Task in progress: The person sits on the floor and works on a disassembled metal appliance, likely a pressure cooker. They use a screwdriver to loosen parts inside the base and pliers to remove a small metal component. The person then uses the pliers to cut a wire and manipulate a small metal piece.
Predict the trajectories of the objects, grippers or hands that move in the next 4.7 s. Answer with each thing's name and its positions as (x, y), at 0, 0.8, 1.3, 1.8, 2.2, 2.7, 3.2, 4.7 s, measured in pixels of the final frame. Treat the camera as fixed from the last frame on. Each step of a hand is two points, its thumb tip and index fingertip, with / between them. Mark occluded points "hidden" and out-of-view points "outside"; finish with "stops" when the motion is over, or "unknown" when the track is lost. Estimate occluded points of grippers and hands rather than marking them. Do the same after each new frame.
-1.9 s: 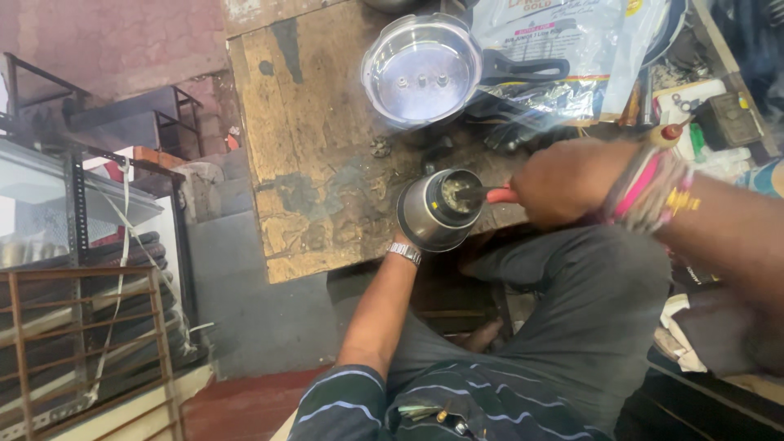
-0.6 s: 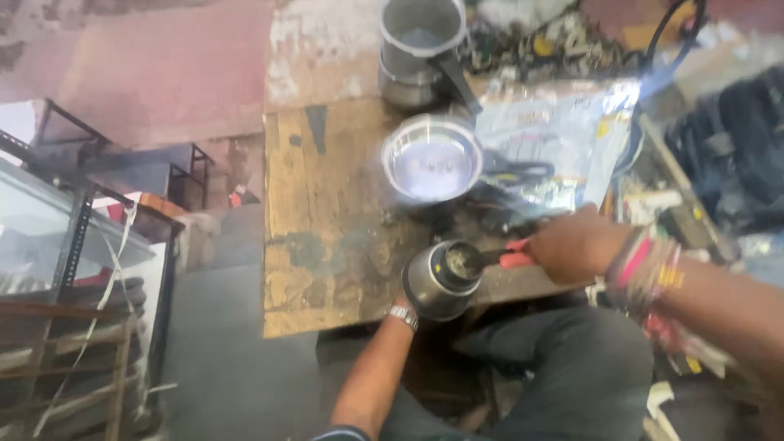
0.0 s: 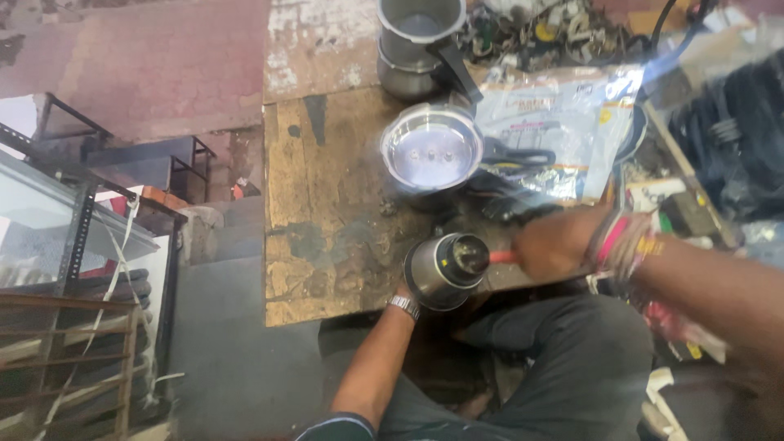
red-handled pliers: (495, 257) (485, 219) (487, 220) (483, 223) (526, 219) (506, 240) hidden hidden
right hand: (536, 264)/(542, 270) (513, 220)/(491, 180) (524, 222)/(520, 206) (513, 220)/(496, 183) (563, 228)/(564, 232) (511, 261)/(510, 234) (473, 242)/(467, 214) (469, 243)/(480, 237)

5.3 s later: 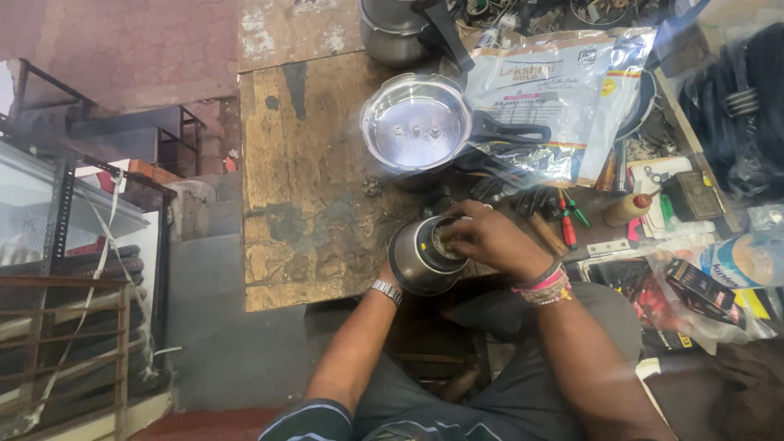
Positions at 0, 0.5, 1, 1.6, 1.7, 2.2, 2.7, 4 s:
right hand: (452, 248)/(443, 235) (452, 251)/(444, 235) (446, 243)/(457, 235) (455, 248)/(446, 240) (451, 242)/(452, 232) (517, 184)/(510, 170) (519, 189)/(513, 175) (449, 256)/(457, 202)

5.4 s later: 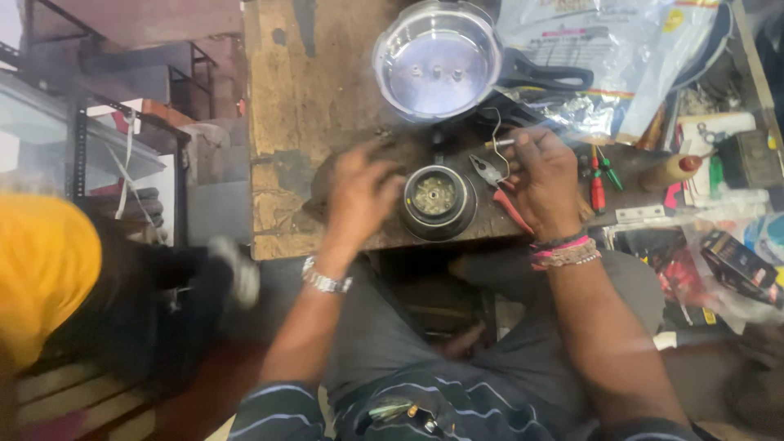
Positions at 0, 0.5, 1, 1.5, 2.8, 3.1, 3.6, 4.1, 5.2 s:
red-handled pliers: (503, 194) (503, 194) (503, 194) (503, 194) (503, 194) (503, 194) (497, 195) (493, 199) (484, 196)
brown cloth rag: (326, 196) (326, 196) (351, 184) (312, 142) stops
metal mixer blade with shaft: (499, 143) (497, 146) (497, 148) (491, 151) (354, 163) (374, 158) (437, 129) (434, 133) (443, 134)
left hand: (399, 183)/(390, 165) (429, 200)/(433, 189) (361, 207)/(358, 205) (373, 194)/(373, 188) (349, 167)/(352, 162) (361, 162)/(375, 151) (438, 151)/(436, 129) (439, 154)/(432, 135) (433, 150)/(435, 129)
right hand: (522, 137)/(517, 139) (519, 140)/(514, 142) (518, 139)/(512, 142) (512, 144)/(506, 146) (374, 243)/(378, 241) (411, 247)/(395, 236) (492, 202)/(514, 192) (492, 206)/(509, 196) (478, 224)/(470, 203)

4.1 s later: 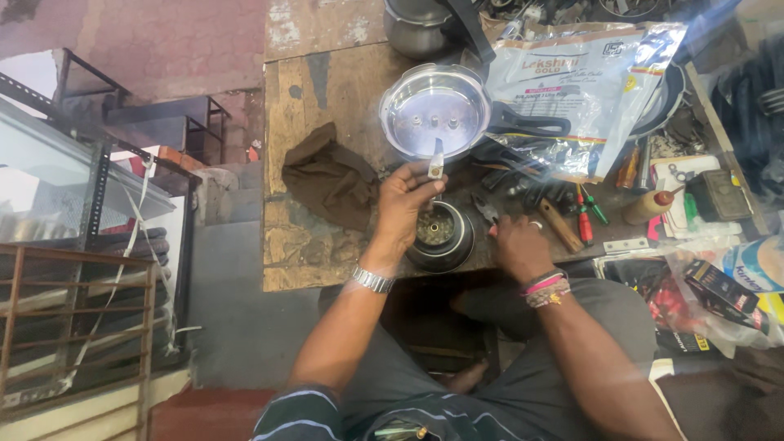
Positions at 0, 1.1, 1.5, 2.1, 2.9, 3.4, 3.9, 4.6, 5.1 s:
red-handled pliers: (492, 227) (483, 222) (490, 220) (524, 192) (498, 209) (513, 205) (514, 206) (514, 208) (510, 212)
brown cloth rag: (328, 179) (328, 179) (328, 179) (328, 179) (328, 179) (328, 179) (333, 171) (323, 194) (352, 187)
metal mixer blade with shaft: (436, 165) (445, 166) (451, 163) (457, 164) (483, 156) (499, 163) (501, 162) (500, 166) (497, 173)
left hand: (441, 183)/(435, 167) (436, 180)/(438, 162) (435, 171)/(443, 162) (449, 166)/(456, 167) (474, 179)/(477, 151) (431, 179)/(430, 156) (340, 199)/(325, 181) (333, 194)/(321, 169) (351, 185)/(345, 163)
right hand: (492, 233)/(507, 225) (479, 249)/(471, 229) (479, 244)/(479, 239) (506, 216)/(513, 215) (482, 238)/(480, 212) (496, 239)/(493, 218) (500, 238)/(494, 217) (500, 235)/(496, 216) (496, 238)/(493, 222)

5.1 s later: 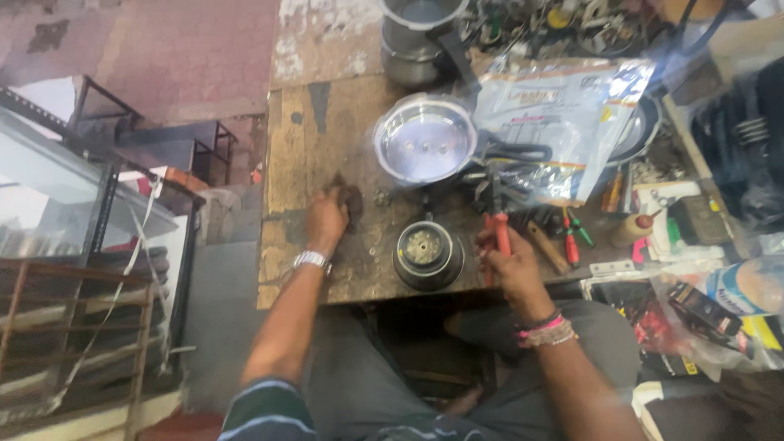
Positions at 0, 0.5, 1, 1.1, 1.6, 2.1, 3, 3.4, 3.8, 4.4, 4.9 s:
red-handled pliers: (496, 225) (486, 233) (483, 234) (480, 233) (480, 233) (472, 224) (478, 214) (480, 220) (483, 223) (496, 236) (481, 241)
brown cloth rag: (344, 201) (478, 175) (477, 175) (473, 173) (472, 168) (453, 163) (420, 207) (447, 199) (457, 197) (400, 193) (440, 207)
metal mixer blade with shaft: (484, 189) hidden hidden hidden hidden hidden (427, 202) (456, 187) (458, 185) (404, 183) (443, 193)
left hand: (346, 200)/(341, 179) (473, 164)/(457, 144) (471, 152)/(465, 147) (468, 151)/(463, 146) (465, 147)/(463, 144) (443, 143)/(456, 145) (442, 168)/(459, 173) (446, 159)/(466, 164) (447, 159)/(460, 158) (393, 159)/(407, 161) (418, 174)/(436, 171)
right hand: (484, 251)/(482, 236) (462, 255)/(466, 239) (467, 257)/(471, 245) (468, 256)/(471, 243) (469, 252)/(472, 229) (464, 249)/(467, 216) (484, 233)/(480, 212) (476, 236)/(476, 223) (480, 249)/(476, 234) (499, 265)/(500, 238) (476, 211)/(473, 197)

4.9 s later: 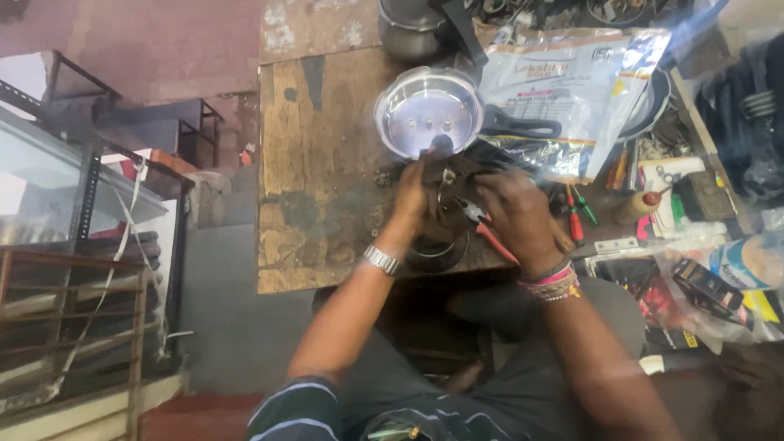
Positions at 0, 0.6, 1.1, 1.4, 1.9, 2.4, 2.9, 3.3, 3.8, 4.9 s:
brown cloth rag: (443, 194) (442, 204) (342, 209) (327, 222) stops
metal mixer blade with shaft: (446, 180) (466, 189) (484, 164) (476, 167) stops
left hand: (421, 160)/(439, 157) (438, 156)/(451, 159) (363, 207)/(337, 169) (443, 160)/(452, 175) (463, 165)/(460, 181) (463, 173)/(462, 171) (464, 169)/(461, 182) (461, 164)/(460, 185) (460, 164)/(462, 181) (464, 167)/(464, 179)
right hand: (483, 197)/(480, 183) (475, 186)/(476, 177) (497, 167)/(497, 157) (492, 172)/(492, 161) (486, 173)/(482, 165) stops

